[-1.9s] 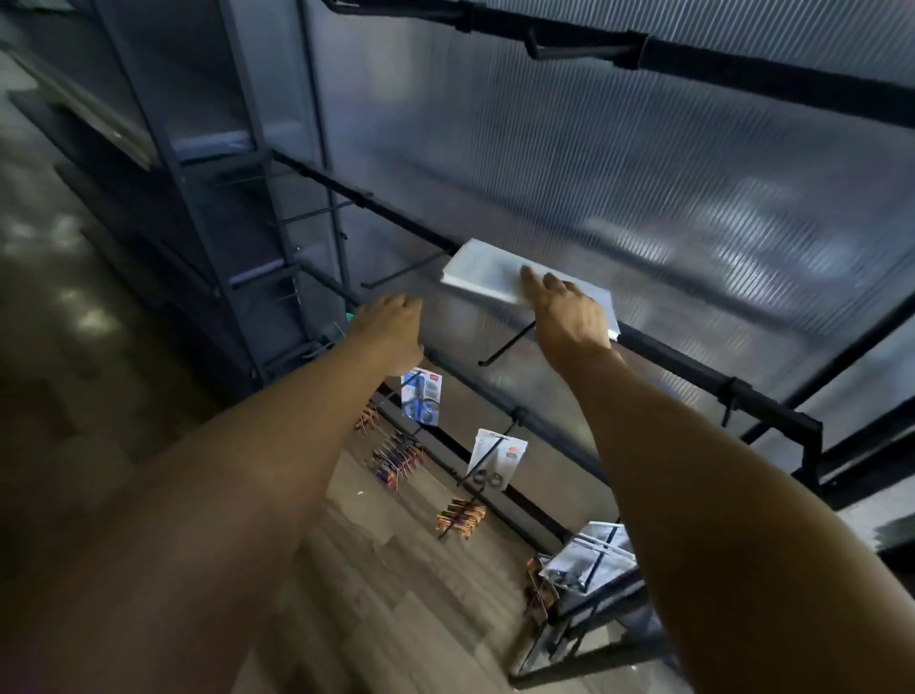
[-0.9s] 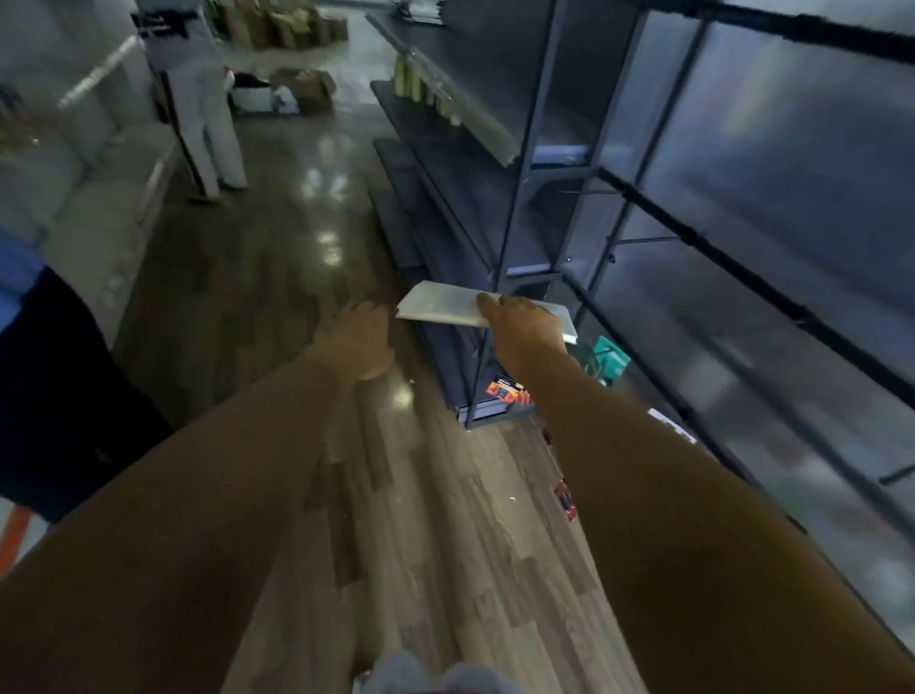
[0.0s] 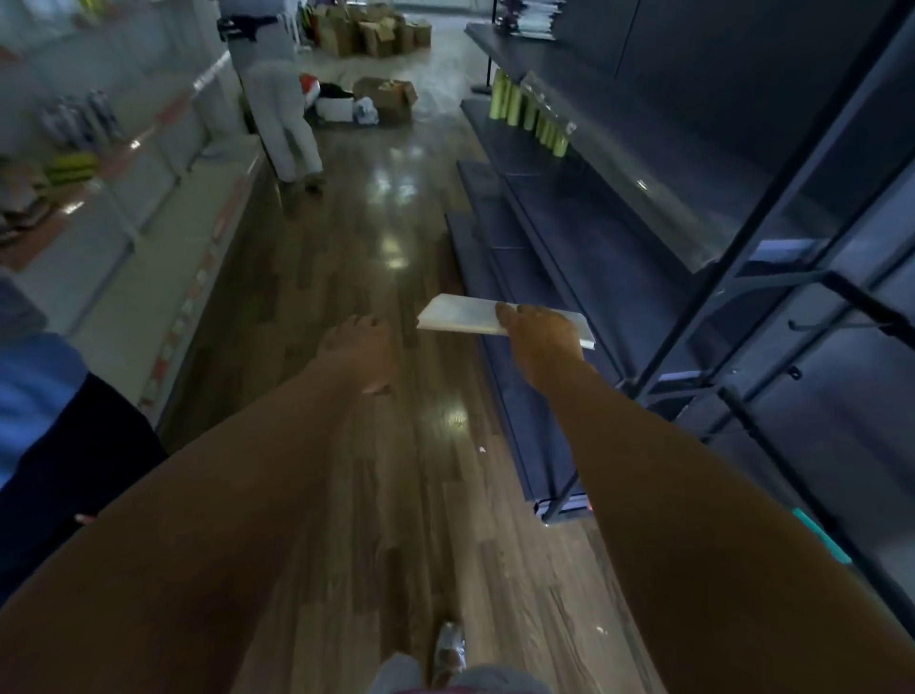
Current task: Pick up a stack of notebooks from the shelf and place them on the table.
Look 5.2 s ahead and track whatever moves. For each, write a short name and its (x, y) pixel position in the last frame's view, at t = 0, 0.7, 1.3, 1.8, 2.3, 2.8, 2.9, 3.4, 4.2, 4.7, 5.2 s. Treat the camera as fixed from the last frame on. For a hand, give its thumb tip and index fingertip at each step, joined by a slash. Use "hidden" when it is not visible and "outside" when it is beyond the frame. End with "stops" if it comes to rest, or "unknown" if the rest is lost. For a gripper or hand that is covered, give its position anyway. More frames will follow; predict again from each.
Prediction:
stack of white and blue notebooks: (500, 319) (467, 214) (428, 188) (437, 144) (448, 115) (468, 67) (482, 63) (533, 63) (579, 82) (582, 81) (586, 87)
left hand: (388, 367)/(385, 329) (387, 223)/(392, 204) (360, 198)/(365, 178) (382, 148)/(384, 136) (396, 119)/(401, 110) (416, 79)/(422, 67) (428, 75)/(435, 55) (486, 47)/(498, 23) (539, 60)/(548, 61) (545, 72)/(543, 69) (547, 67)/(561, 67)
right hand: (515, 339)/(504, 302) (471, 209)/(464, 191) (429, 178)/(424, 166) (439, 134)/(434, 122) (446, 103)/(443, 94) (456, 55)/(457, 38) (472, 49)/(470, 32) (510, 57)/(518, 38) (562, 59)/(571, 72) (563, 70)/(561, 68) (566, 70)/(577, 73)

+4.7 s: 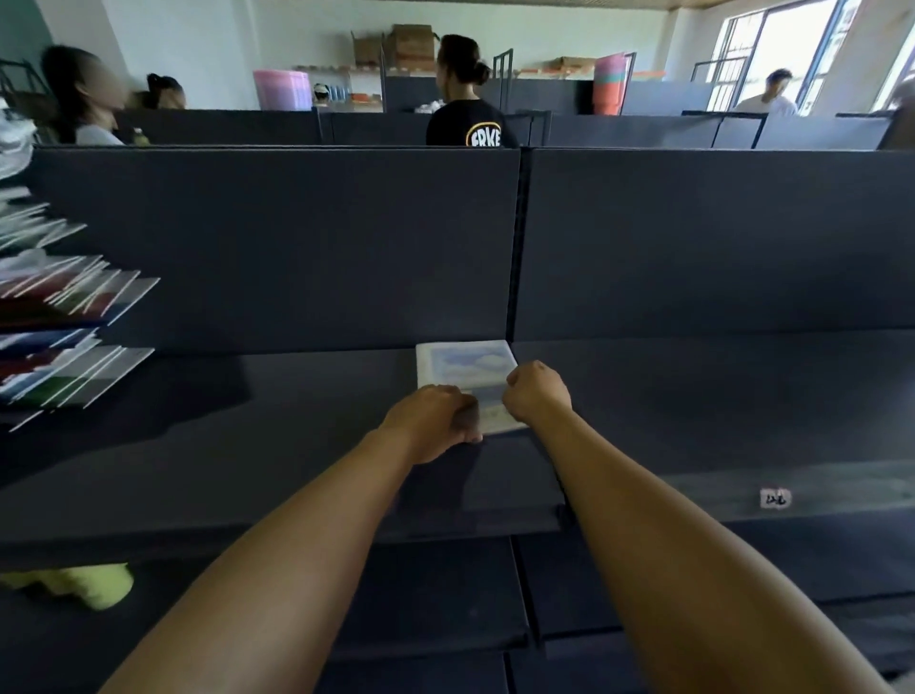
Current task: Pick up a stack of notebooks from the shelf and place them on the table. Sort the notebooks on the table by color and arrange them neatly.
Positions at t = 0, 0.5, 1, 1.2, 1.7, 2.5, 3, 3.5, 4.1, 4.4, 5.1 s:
white and blue notebook: outside outside outside outside outside outside outside (35, 165) (491, 308) (622, 372) (587, 379)
left hand: (479, 433)/(466, 432) (479, 423)/(468, 396) (228, 382)/(211, 362) (63, 352)/(51, 330) outside outside outside outside (339, 345)/(324, 316) (455, 400)/(438, 370) (516, 390)/(508, 368)
right hand: (523, 400)/(515, 402) (509, 395)/(506, 381) (371, 359)/(359, 345) (257, 320)/(241, 299) outside outside outside (101, 220)/(39, 146) (497, 332)/(462, 281) (604, 386)/(581, 343) (533, 416)/(547, 379)

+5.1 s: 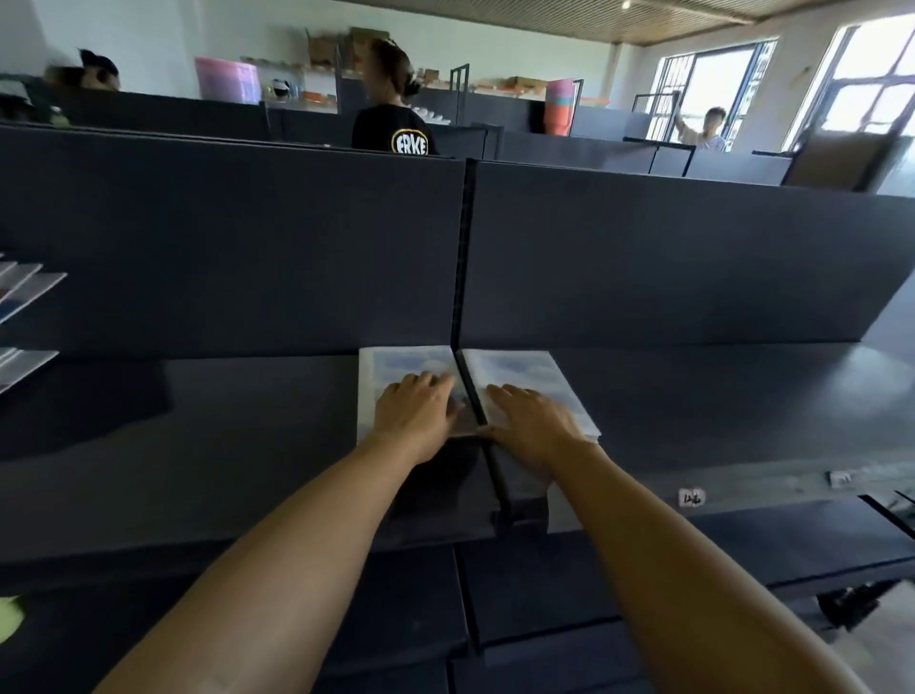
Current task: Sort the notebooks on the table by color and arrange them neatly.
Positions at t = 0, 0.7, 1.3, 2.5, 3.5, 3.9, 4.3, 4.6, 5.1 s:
white and blue notebook: (525, 386) (529, 394) (466, 335) (410, 378) stops
left hand: (457, 398)/(451, 375) (520, 441)/(510, 384) (457, 389)/(465, 343) (418, 429)/(412, 389) outside outside outside outside outside
right hand: (473, 423)/(489, 387) (568, 395)/(583, 382) (501, 354)/(496, 348) (417, 438)/(449, 392) (112, 359)/(135, 311) outside outside outside outside

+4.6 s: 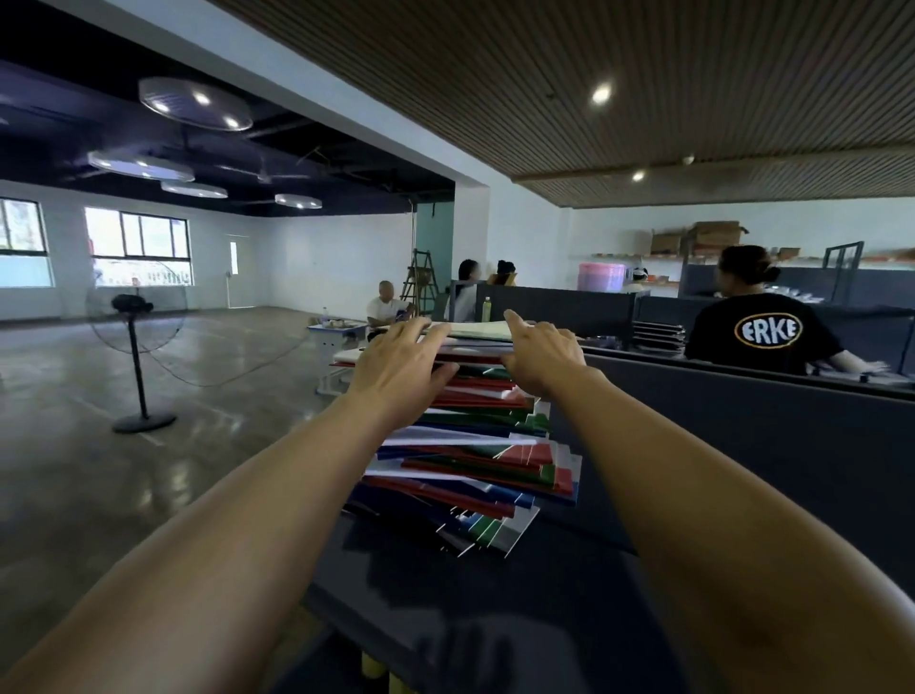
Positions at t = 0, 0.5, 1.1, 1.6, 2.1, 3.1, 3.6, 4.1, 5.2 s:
green and white notebook: (476, 329) (476, 321) (678, 428) outside outside outside outside stops
white and blue notebook: hidden (496, 340) (496, 340) (496, 340) (496, 340) (496, 340) (496, 340) (496, 340) (452, 335)
left hand: (457, 355)/(446, 316) (447, 364)/(443, 323) (582, 491)/(579, 448) outside outside outside outside (668, 610)/(634, 558) (448, 415)/(446, 393)
right hand: (512, 353)/(509, 308) (522, 309)/(524, 313) (752, 486)/(710, 422) outside outside outside outside (771, 597)/(754, 528) (487, 355)/(499, 312)

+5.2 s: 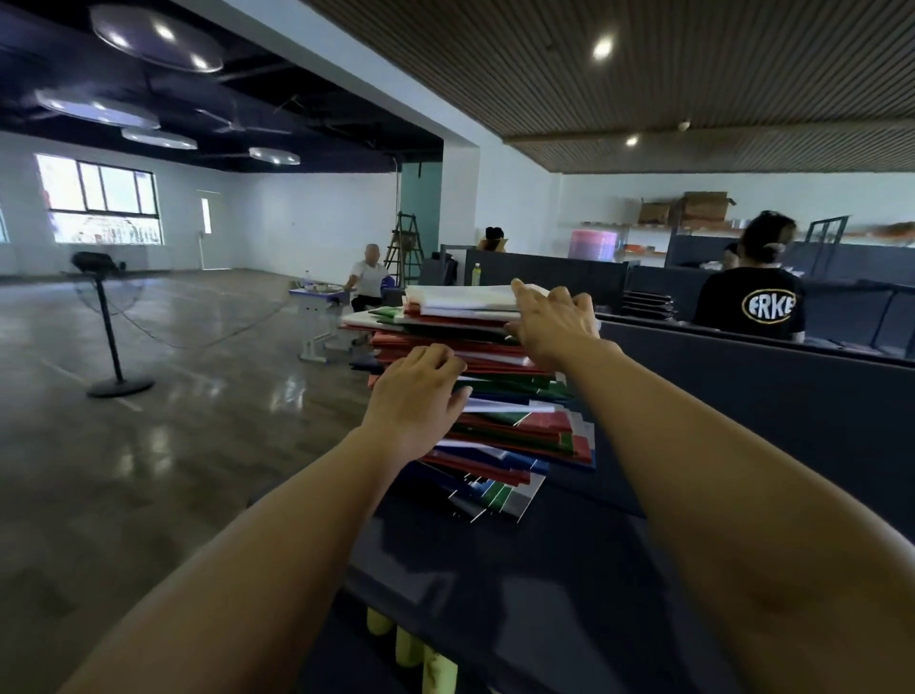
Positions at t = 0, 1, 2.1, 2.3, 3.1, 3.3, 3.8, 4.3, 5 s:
white and blue notebook: (469, 298) (588, 289) outside outside outside outside outside outside outside
left hand: (469, 381)/(465, 359) (526, 418)/(522, 392) outside outside outside outside outside (694, 540)/(655, 495) (523, 410)/(512, 385)
right hand: (507, 319)/(518, 275) (647, 299)/(643, 279) outside outside outside outside outside (817, 516)/(809, 487) (542, 337)/(560, 285)

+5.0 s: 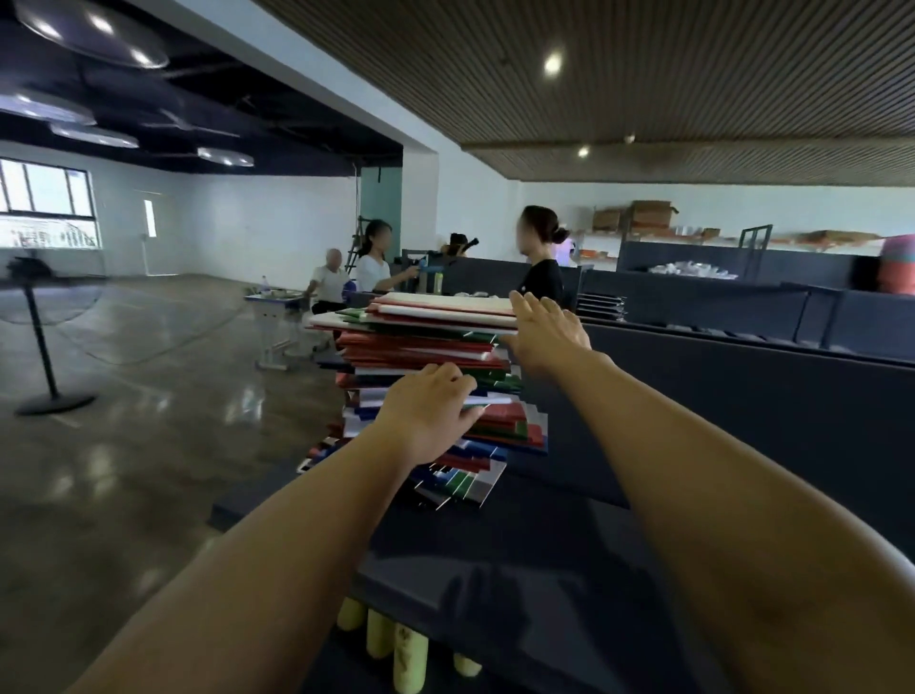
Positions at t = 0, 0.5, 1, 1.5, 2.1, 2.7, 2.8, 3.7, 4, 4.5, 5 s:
red and white notebook: (450, 302) (447, 302) (472, 272) (676, 368) outside outside outside outside outside outside outside
left hand: (483, 400)/(473, 378) (494, 402)/(487, 382) (502, 416)/(494, 395) (623, 504)/(612, 479) outside outside outside outside outside outside outside/(865, 633)
right hand: (499, 334)/(514, 287) (518, 320)/(506, 306) (538, 285)/(521, 260) (710, 417)/(681, 365) outside outside outside outside outside outside outside

